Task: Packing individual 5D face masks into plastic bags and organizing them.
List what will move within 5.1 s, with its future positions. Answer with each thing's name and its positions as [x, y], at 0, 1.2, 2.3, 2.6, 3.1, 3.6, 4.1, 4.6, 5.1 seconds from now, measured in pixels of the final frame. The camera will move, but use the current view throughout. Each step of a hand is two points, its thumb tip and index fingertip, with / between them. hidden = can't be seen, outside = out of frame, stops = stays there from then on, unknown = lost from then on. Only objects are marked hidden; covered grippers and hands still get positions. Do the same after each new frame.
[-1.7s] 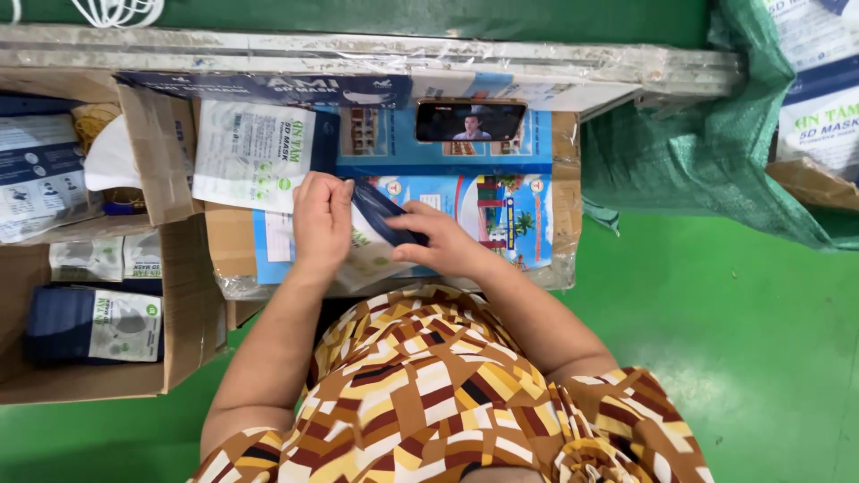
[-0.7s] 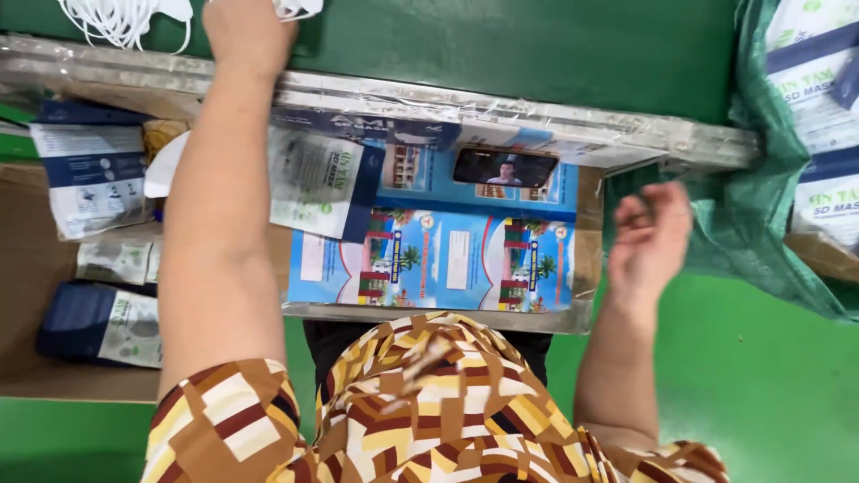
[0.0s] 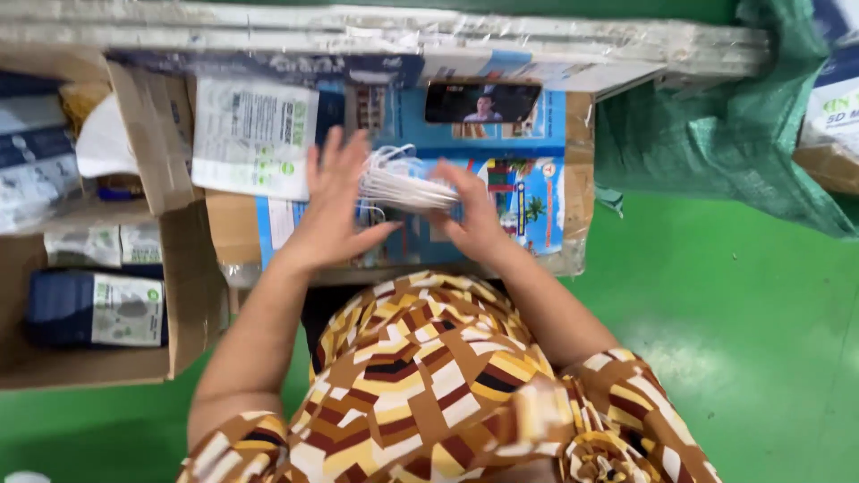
white and navy mask pouch: [263, 140] [257, 142] [398, 238] [401, 228] [447, 251] outside hidden hidden hidden
stack of white masks: [407, 185] [448, 168] [418, 194] hidden hidden hidden hidden hidden hidden
green woven sack: [745, 148] [745, 148] [745, 148] [745, 148] [745, 148] [745, 148] outside outside outside
left hand: [392, 220]/[366, 139] [325, 144]/[308, 134] [386, 190]/[376, 182] [383, 196]/[375, 193] [413, 214]/[410, 208] [634, 64]/[647, 26] outside outside outside
right hand: [425, 213]/[442, 164] [452, 198]/[453, 168] [422, 225]/[414, 214] [406, 240]/[401, 224] [433, 222]/[435, 216] outside outside [830, 74]/[858, 15] [844, 62]/outside

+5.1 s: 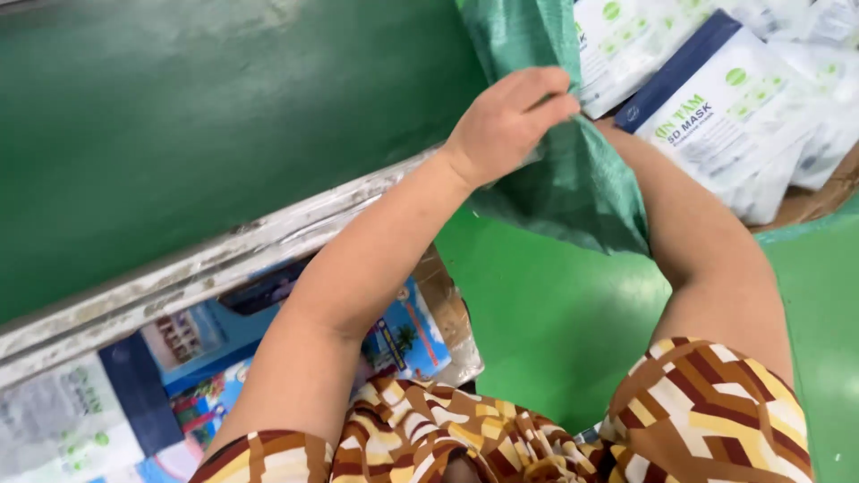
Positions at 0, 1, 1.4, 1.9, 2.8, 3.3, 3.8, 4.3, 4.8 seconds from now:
white and navy mask pouch: [78, 416] [78, 416] [78, 416] [78, 416] [159, 367] [164, 370] [217, 392] [236, 413] [276, 456]
stack of white masks: hidden [39, 346] outside outside outside outside outside outside hidden
green woven sack: [564, 168] [449, 392] stops
left hand: [554, 115]/[573, 101] [138, 310]/[119, 292] [276, 480]/[201, 441] [287, 437]/[266, 410] [204, 438]/[186, 416] [182, 402]/[174, 398] outside [250, 479]/outside [250, 472]/[244, 474]
right hand: [583, 139]/[579, 99] [322, 386]/[316, 342] [326, 399]/[309, 367] [325, 417]/[305, 368] [352, 380]/[345, 373] [320, 416]/[299, 396] [269, 422]/[264, 406] [275, 444]/[273, 424] [298, 467]/[294, 459]

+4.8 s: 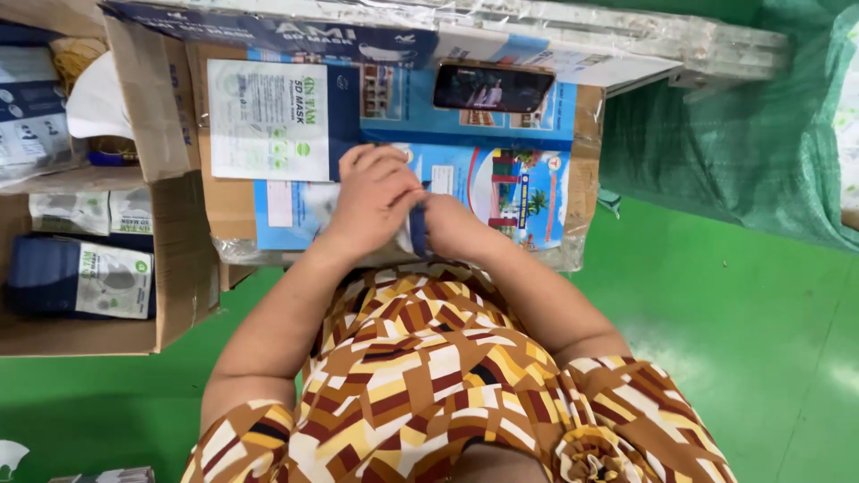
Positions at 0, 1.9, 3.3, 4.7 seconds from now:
stack of white masks: hidden outside [415, 200] [443, 180]
left hand: [410, 188]/[404, 186] outside [404, 197]/[415, 152] [329, 116]/[311, 113]
right hand: [412, 228]/[410, 221] [583, 145]/[581, 129] [412, 203]/[420, 181] [474, 179]/[458, 158]

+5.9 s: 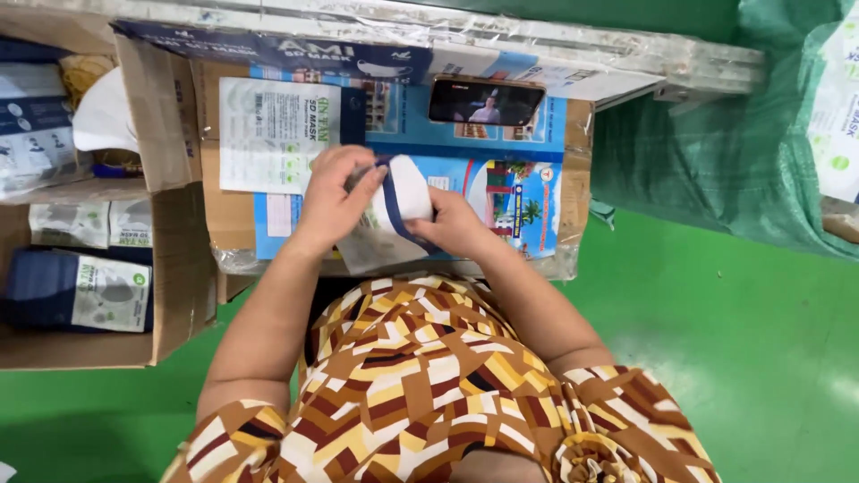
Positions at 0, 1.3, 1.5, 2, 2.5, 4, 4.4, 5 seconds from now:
white and navy mask pouch: [376, 221] [408, 232] [404, 230] [789, 89] hidden hidden hidden hidden
white and navy mask pouch: [289, 134] [289, 134] [289, 134] [289, 134] [289, 134] [289, 134] [287, 137] [357, 127]
stack of white masks: hidden hidden hidden hidden hidden [423, 202] [477, 183] [395, 213]
left hand: [380, 177]/[369, 159] [403, 209]/[403, 194] [400, 203]/[395, 197] [372, 27]/outside unknown
right hand: [408, 223]/[404, 205] [418, 206]/[415, 194] [419, 210]/[421, 203] [706, 165]/[693, 149] [536, 165]/[538, 141] [413, 220]/[418, 193] [498, 197]/[493, 183] [409, 216]/[411, 179]

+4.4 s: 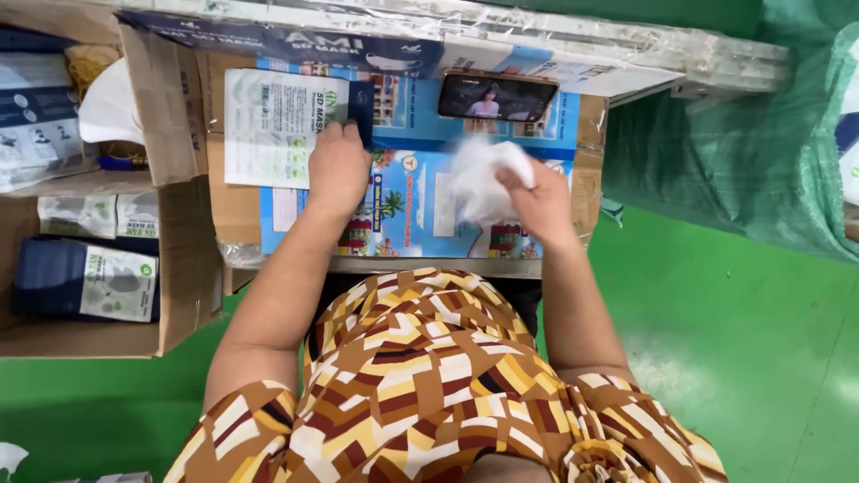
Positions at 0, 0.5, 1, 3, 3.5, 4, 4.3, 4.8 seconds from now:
white and navy mask pouch: [295, 129] [368, 120] [398, 189] hidden hidden hidden hidden hidden
stack of white masks: [489, 177] [404, 207] [430, 177] hidden hidden hidden hidden hidden
stack of white masks: hidden hidden hidden hidden [435, 147] [428, 199] [434, 200] [486, 160]
left hand: [361, 150]/[354, 132] [383, 170]/[378, 164] [403, 174]/[396, 163] unknown
right hand: [510, 192]/[505, 178] [419, 210]/[421, 172] [417, 210]/[411, 200] [465, 198]/[467, 192] [459, 172]/[474, 124] [421, 220]/[423, 176] [447, 218]/[444, 197] [486, 184]/[487, 166]

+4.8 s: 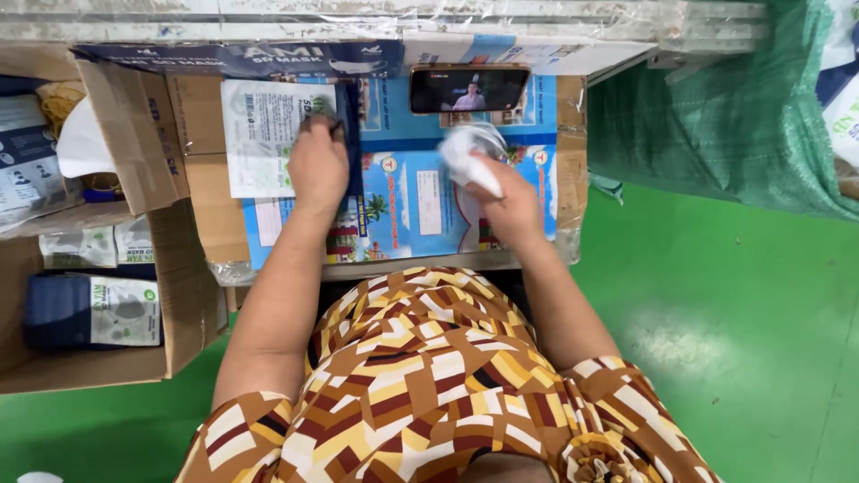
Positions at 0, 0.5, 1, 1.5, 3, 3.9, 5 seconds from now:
white and navy mask pouch: [285, 137] [357, 163] [385, 231] [394, 216] hidden hidden hidden
white and navy mask pouch: hidden [288, 139] [288, 139] [288, 139] [288, 139] [288, 139] [322, 146]
stack of white masks: [470, 158] [421, 194] [414, 192] hidden hidden hidden hidden
stack of white masks: hidden hidden hidden outside outside [419, 194] [423, 212]
left hand: [338, 139]/[326, 123] [387, 201]/[379, 198] [385, 177]/[377, 166] [381, 181]/[375, 178] outside [408, 207]/[421, 152] [372, 165]/[363, 168]
right hand: [472, 182]/[471, 164] [420, 192]/[422, 176] [411, 229]/[403, 214] [410, 225]/[409, 208] [530, 166]/[523, 158] [407, 228]/[413, 179] [418, 221]/[412, 201]

